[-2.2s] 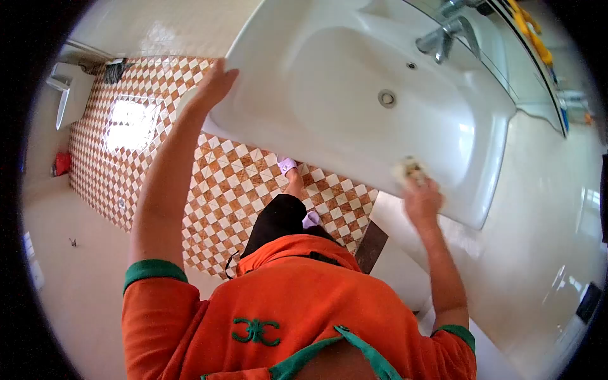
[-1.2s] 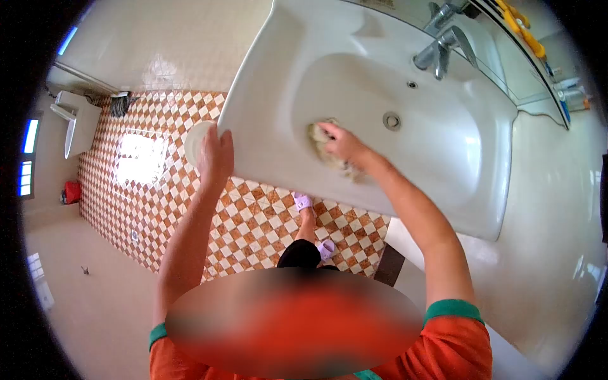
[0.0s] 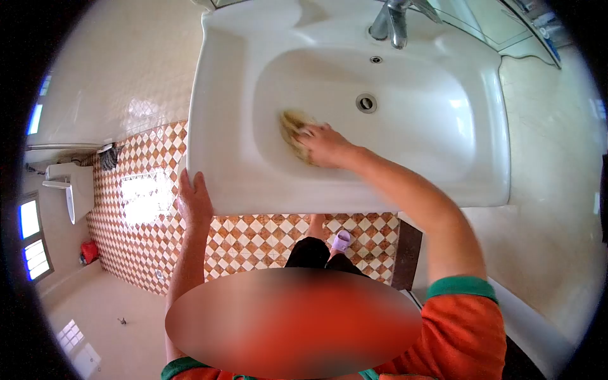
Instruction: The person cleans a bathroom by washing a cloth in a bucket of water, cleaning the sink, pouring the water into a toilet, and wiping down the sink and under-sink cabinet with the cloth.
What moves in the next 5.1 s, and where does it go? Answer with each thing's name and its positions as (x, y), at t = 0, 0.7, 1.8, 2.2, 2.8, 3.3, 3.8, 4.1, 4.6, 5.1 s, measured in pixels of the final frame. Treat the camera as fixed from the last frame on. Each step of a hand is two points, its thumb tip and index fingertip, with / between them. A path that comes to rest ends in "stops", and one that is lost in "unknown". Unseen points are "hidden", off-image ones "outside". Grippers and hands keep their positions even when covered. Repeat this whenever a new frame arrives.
pale yellow cleaning cloth: (297, 133) (280, 148) (376, 161) (236, 140) (309, 116) (323, 124) (227, 130) (247, 148) (213, 127) (430, 126)
left hand: (197, 175)/(186, 169) (189, 168)/(182, 162) (161, 126)/(153, 116) (131, 96)/(134, 88) (141, 93)/(142, 89) (144, 96)/(145, 91) (147, 96)/(149, 96) (151, 102)/(150, 104) (146, 99)/(151, 97) (145, 98)/(146, 100)
right hand: (316, 147)/(306, 134) (301, 159)/(293, 154) (365, 174)/(371, 160) (236, 156)/(231, 144) (291, 132)/(294, 122) (315, 135)/(313, 128) (230, 143)/(220, 133) (250, 162)/(242, 157) (221, 139)/(209, 134) (403, 111)/(418, 105)

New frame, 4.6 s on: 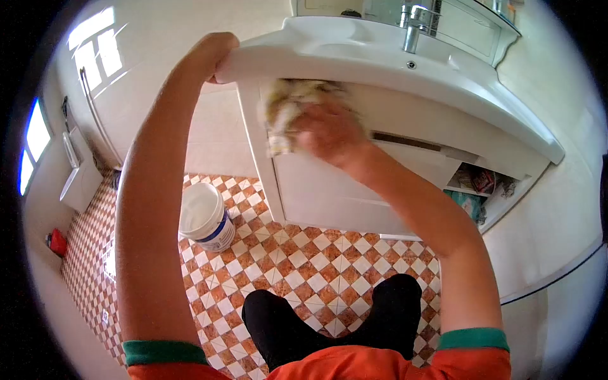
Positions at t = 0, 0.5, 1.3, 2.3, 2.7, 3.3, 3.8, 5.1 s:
pale yellow cleaning cloth: (299, 109) (502, 163) (543, 178) (501, 215) (468, 235) (436, 183) (414, 225) (233, 239)
large white cabinet door: (351, 188) (351, 188) (351, 188) (348, 195) (351, 228) (276, 266) (236, 256) (235, 266)
left hand: (243, 42)/(242, 50) (233, 50)/(229, 56) (213, 42)/(218, 49) (446, 198)/(452, 190) (441, 261)/(451, 253) (344, 355)/(345, 364) (207, 344)/(198, 339) (203, 352)/(156, 316)
right hand: (298, 133)/(290, 116) (479, 153)/(490, 146) (533, 177)/(539, 176) (510, 208)/(504, 212) (479, 233)/(470, 229) (420, 199)/(439, 189) (402, 237)/(407, 226) (238, 271)/(228, 247)

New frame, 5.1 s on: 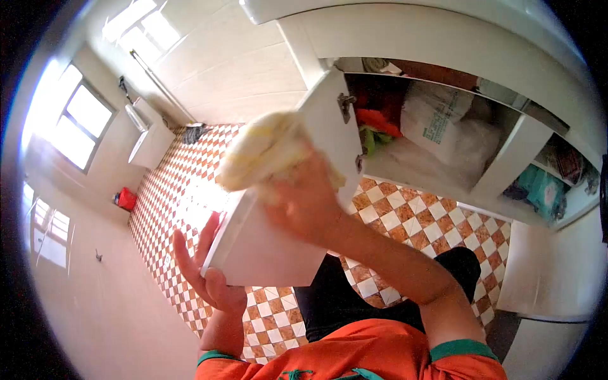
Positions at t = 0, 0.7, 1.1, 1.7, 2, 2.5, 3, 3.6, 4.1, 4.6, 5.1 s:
pale yellow cleaning cloth: (268, 152) (281, 157) (313, 86) (269, 151) (218, 249) (257, 152) (314, 96) (385, 149) (292, 115) (195, 231) (307, 132)
large white cabinet door: (290, 204) (287, 199) (298, 205) (298, 205) (308, 178) (304, 209) (290, 208) (300, 193) (312, 200) (339, 153) (274, 213)
left hand: (206, 272)/(175, 228) (206, 274)/(178, 228) (208, 276)/(177, 231) (172, 303)/(168, 223) (166, 304)/(164, 224) (168, 309)/(166, 227) (193, 296)/(174, 224) (189, 285)/(178, 225) (250, 266)/(218, 232) (266, 266)/(249, 246) (244, 268)/(234, 248)
right hand: (269, 188)/(261, 161) (275, 204)/(275, 172) (318, 118)/(322, 97) (274, 201)/(261, 173) (238, 282)/(219, 268) (270, 205)/(262, 184) (316, 120)/(315, 96) (397, 97)/(373, 98) (288, 81)/(285, 68) (213, 252)/(211, 233) (304, 150)/(313, 119)

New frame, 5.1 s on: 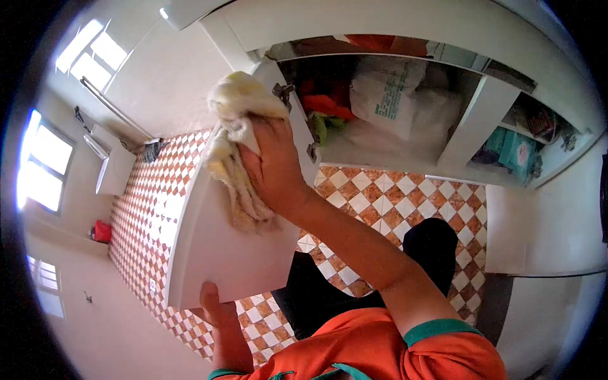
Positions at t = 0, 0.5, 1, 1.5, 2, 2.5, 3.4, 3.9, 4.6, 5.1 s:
pale yellow cleaning cloth: (239, 133) (273, 188) (313, 188) (301, 244) (302, 243) (302, 242) (285, 277) (298, 285) (331, 241) (346, 221)
large white cabinet door: (237, 218) (247, 186) (254, 188) (262, 191) (254, 199) (250, 191) (229, 194) (240, 191) (253, 194) (250, 195)
left hand: (210, 285)/(197, 266) (200, 285)/(189, 265) (192, 283)/(182, 263) (217, 268)/(195, 258) (209, 288)/(198, 273) (200, 290)/(197, 272) (190, 279)/(157, 283) (200, 272)/(169, 271) (214, 277)/(196, 270) (216, 285)/(212, 292)
right hand: (239, 152)/(243, 118) (252, 231)/(265, 189) (311, 184)/(325, 170) (314, 219)/(291, 220) (307, 218)/(293, 221) (310, 214)/(293, 218) (281, 260)/(281, 262) (298, 264)/(284, 279) (333, 252)/(326, 233) (338, 248)/(336, 233)

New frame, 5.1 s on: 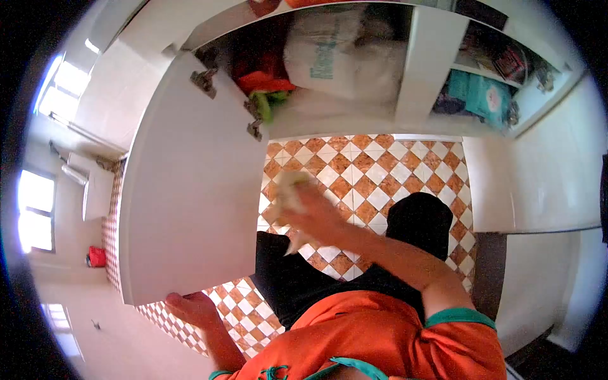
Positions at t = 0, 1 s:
pale yellow cleaning cloth: (290, 195) (286, 128)
right hand: (286, 225)/(280, 209) (297, 144)/(280, 128)

